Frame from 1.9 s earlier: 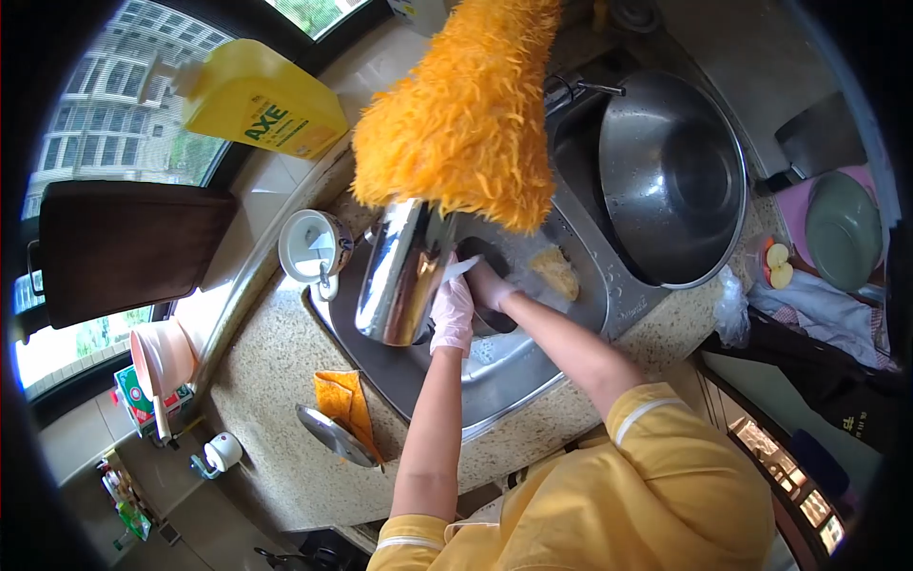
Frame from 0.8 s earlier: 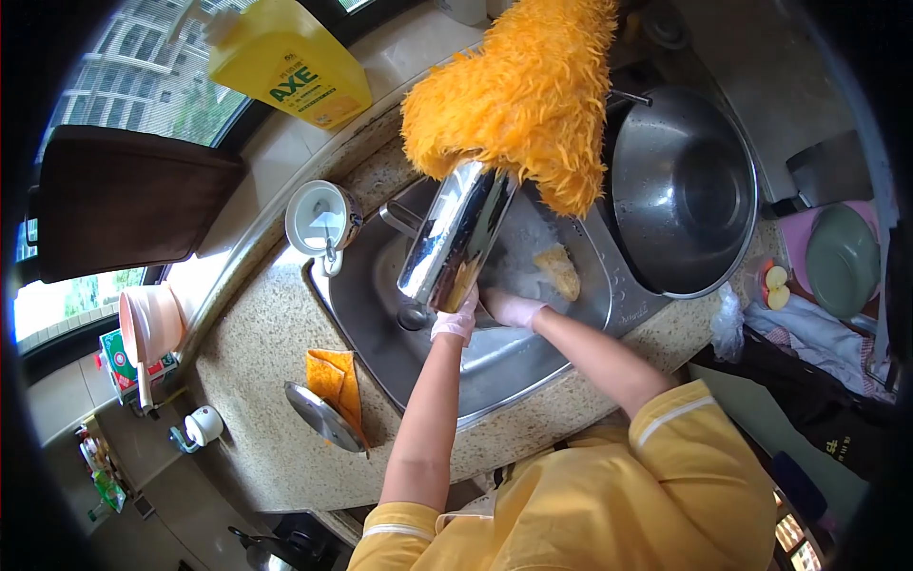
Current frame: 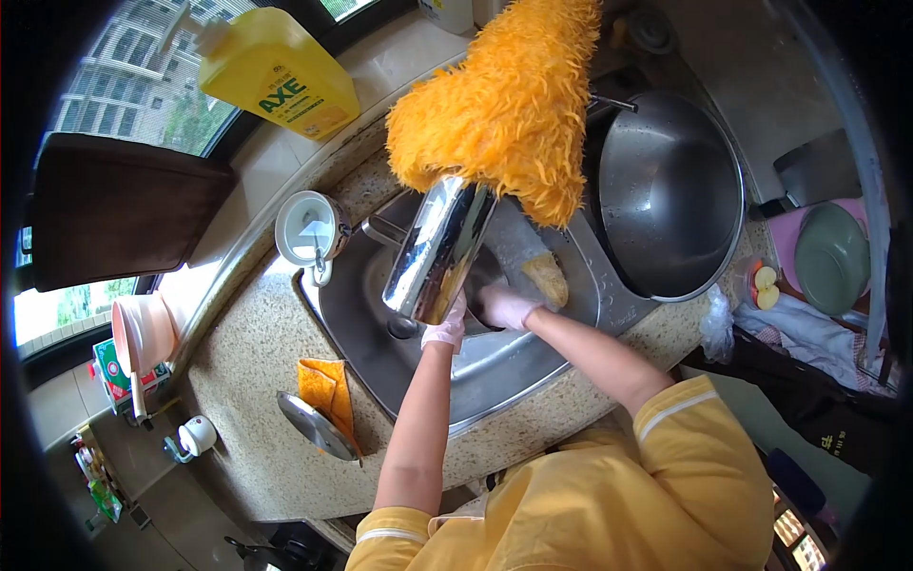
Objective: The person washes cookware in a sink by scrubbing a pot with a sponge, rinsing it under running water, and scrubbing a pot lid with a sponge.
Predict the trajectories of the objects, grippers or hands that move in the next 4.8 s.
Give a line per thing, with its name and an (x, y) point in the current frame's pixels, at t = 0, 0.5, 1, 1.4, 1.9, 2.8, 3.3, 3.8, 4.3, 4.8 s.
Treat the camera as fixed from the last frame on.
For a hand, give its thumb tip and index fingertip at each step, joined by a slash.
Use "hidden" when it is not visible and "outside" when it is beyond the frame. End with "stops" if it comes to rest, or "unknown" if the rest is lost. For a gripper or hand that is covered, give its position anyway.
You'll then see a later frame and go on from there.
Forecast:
stainless steel saucepan: (479, 290) (480, 293) (478, 289) (459, 278) (481, 291) (466, 278) (465, 281) (470, 294) (468, 319) (446, 289)
left hand: (447, 252)/(447, 245) (447, 251)/(447, 245) (448, 252)/(449, 247) (448, 252)/(440, 244) (465, 230)/(462, 227) (455, 293)/(435, 274) (479, 302)/(483, 311) (466, 355)/(457, 336) (462, 399)/(463, 384) (473, 320)/(469, 335)
right hand: (475, 301)/(472, 301) (460, 251)/(450, 246) (472, 282)/(467, 273) (469, 331)/(458, 313) (511, 312)/(502, 281) (461, 236)/(465, 229) (480, 264)/(481, 253) (476, 257)/(476, 250) (481, 255)/(461, 250) (489, 282)/(482, 257)

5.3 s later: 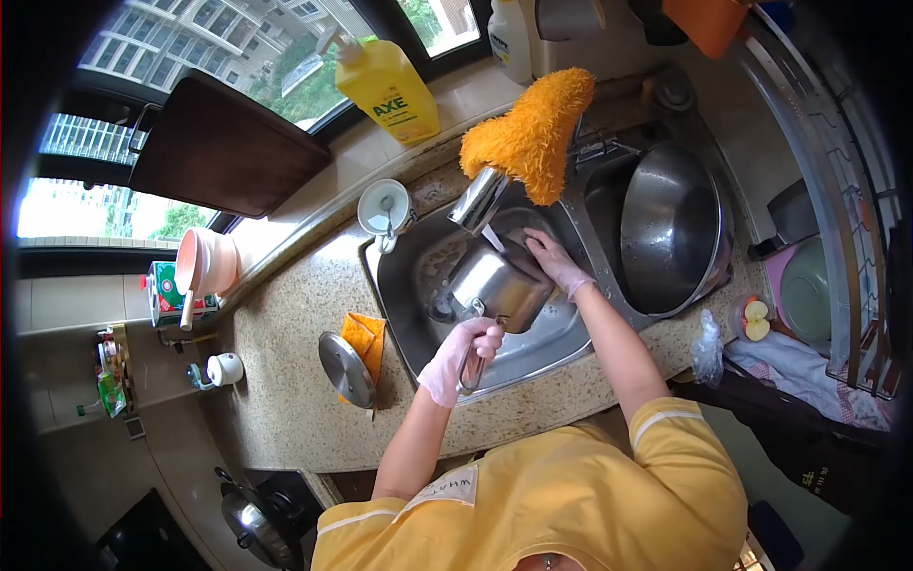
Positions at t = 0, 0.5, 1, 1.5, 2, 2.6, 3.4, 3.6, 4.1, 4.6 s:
stainless steel saucepan: (499, 285) (516, 245) (511, 243) (512, 244) (511, 251) (514, 275) (582, 289) (601, 293) (605, 283) (571, 311)
left hand: (491, 320)/(489, 326) (495, 234)/(511, 243) (490, 220)/(508, 231) (500, 220)/(508, 219) (503, 276)/(495, 276) (493, 357)/(493, 352) (498, 276)/(507, 274) (516, 269)/(522, 268) (513, 259)/(502, 236) (483, 212)/(474, 179)
right hand: (528, 239)/(525, 230) (500, 265)/(497, 245) (482, 249)/(478, 234) (499, 254)/(491, 226) (555, 273)/(549, 249) (545, 276)/(530, 258) (638, 305)/(633, 263) (649, 327)/(668, 253) (664, 305)/(667, 252) (642, 317)/(598, 306)

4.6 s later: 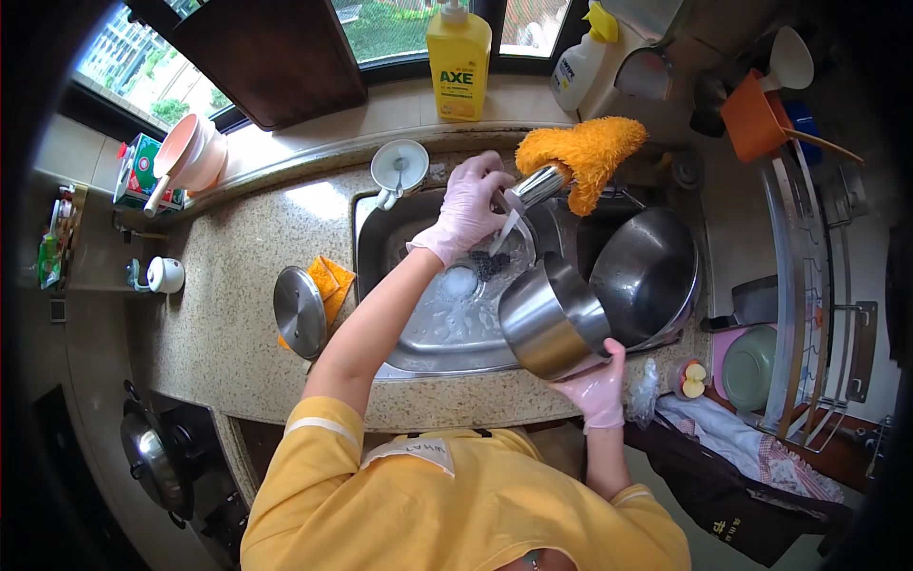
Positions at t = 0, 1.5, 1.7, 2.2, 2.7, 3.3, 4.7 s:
stainless steel saucepan: (553, 317) (498, 262) (479, 260) (471, 257) (468, 258) (496, 262) (471, 267)
left hand: (504, 204)/(511, 172) (454, 304)/(464, 313) (470, 314)/(475, 325) (475, 315)/(472, 327) (463, 311)/(458, 323) (478, 308)/(468, 317) (470, 330)/(464, 342)
right hand: (614, 340)/(573, 321) (524, 291)/(531, 259) (514, 282)/(520, 249) (491, 247)/(487, 234) (508, 261)/(501, 252) (534, 324)/(531, 313) (541, 316)/(533, 311)

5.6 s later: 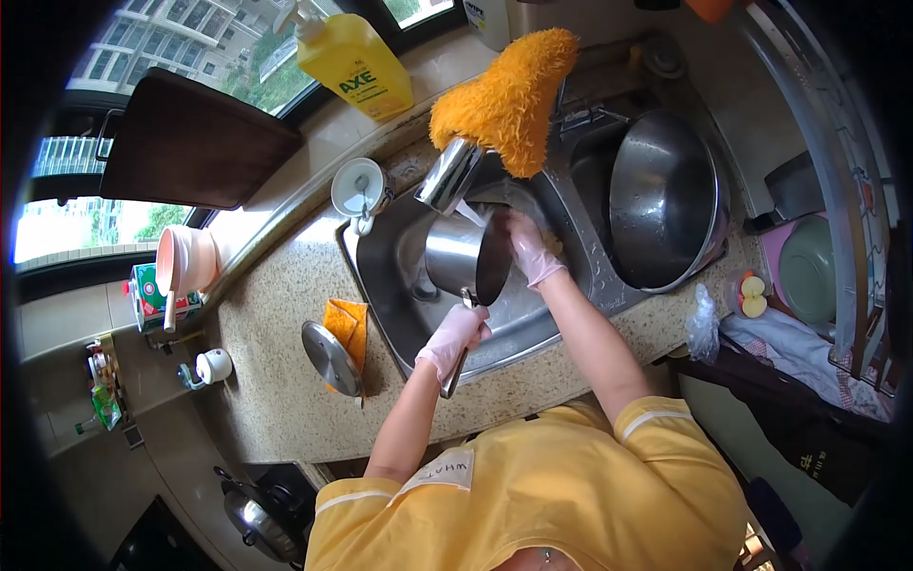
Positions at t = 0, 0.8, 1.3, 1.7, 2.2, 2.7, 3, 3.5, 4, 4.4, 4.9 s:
stainless steel saucepan: (468, 256) (461, 259) (446, 268) (476, 296) (407, 311) (391, 323) (388, 327) (391, 324) (407, 320) (415, 320) (441, 322)
left hand: (486, 311)/(485, 327) (469, 320)/(472, 329) (464, 333)/(468, 341) (452, 356)/(438, 349) (419, 386)/(429, 395) (405, 407)/(413, 411) (403, 414)/(410, 418) (404, 411)/(411, 415) (424, 396)/(424, 400) (431, 404)/(439, 406) (453, 414)/(462, 412)
right hand: (500, 222)/(490, 218) (598, 129)/(631, 107) (582, 169)/(596, 140) (505, 267)/(487, 266) (521, 327)/(515, 309) (520, 325)/(513, 314) (521, 324)/(513, 314) (523, 324)/(515, 314) (522, 325)/(516, 315) (523, 324)/(516, 314) (519, 327)/(520, 308)

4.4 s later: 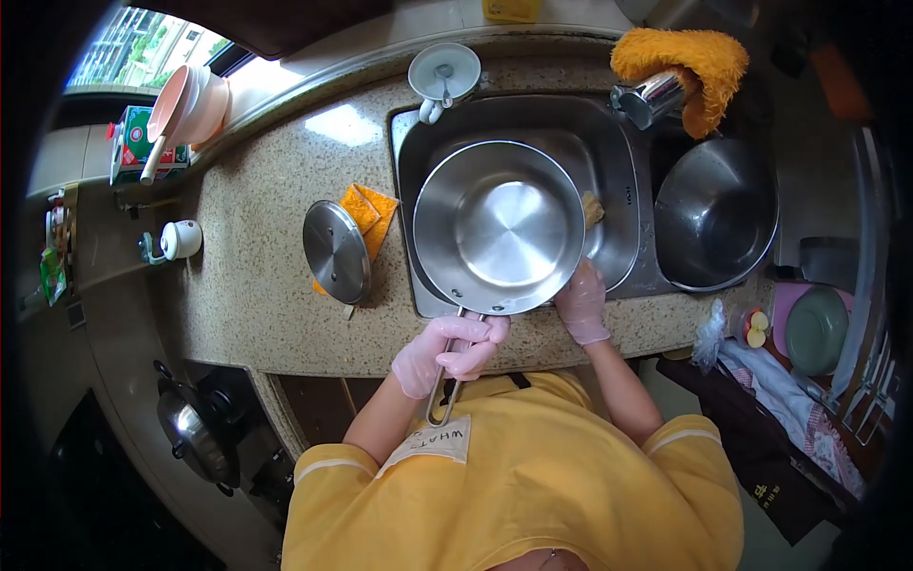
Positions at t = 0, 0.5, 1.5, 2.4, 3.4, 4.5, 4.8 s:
stainless steel saucepan: (498, 228) (522, 240) (500, 223) (444, 221) (452, 252) (480, 223) (481, 219)
steel wool scrubber: (559, 179) (559, 179) (559, 179) (559, 179) (547, 202) hidden hidden
left hand: (486, 332)/(496, 336) (507, 349)/(516, 349) (520, 323)/(523, 328) (501, 295)/(505, 298) (475, 321)/(479, 329) (485, 301)/(490, 298) (493, 298)/(495, 297)
right hand: (564, 275)/(562, 262) (558, 276)/(565, 258) (566, 270)/(566, 258) (518, 272)/(517, 234) (544, 207)/(546, 193) (471, 267)/(478, 260) (465, 262)/(471, 255)

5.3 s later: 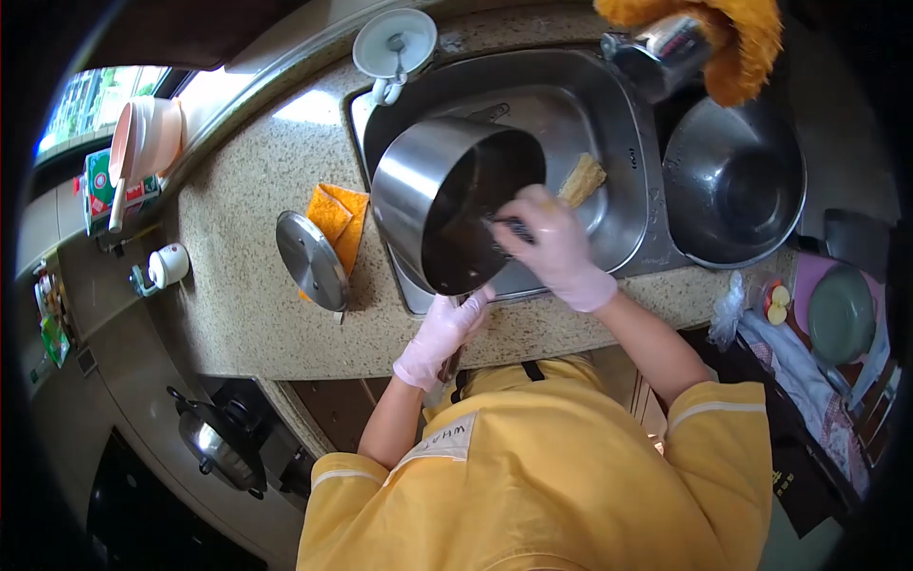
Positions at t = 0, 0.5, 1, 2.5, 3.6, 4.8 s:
stainless steel saucepan: (458, 204) (449, 205) (446, 207) (509, 171) (521, 167) (511, 161)
steel wool scrubber: (511, 233) (593, 211) (597, 224) hidden (545, 148) (560, 187)
left hand: (489, 291)/(492, 295) (489, 314)/(494, 318) (479, 301)/(487, 308) (512, 234)/(510, 236) (514, 253)/(523, 256) (529, 253)/(526, 262)
right hand: (500, 232)/(511, 218) (612, 206)/(602, 201) (623, 212)/(596, 202) (502, 187)/(498, 183) (738, 77)/(759, 89) (579, 201)/(583, 186)

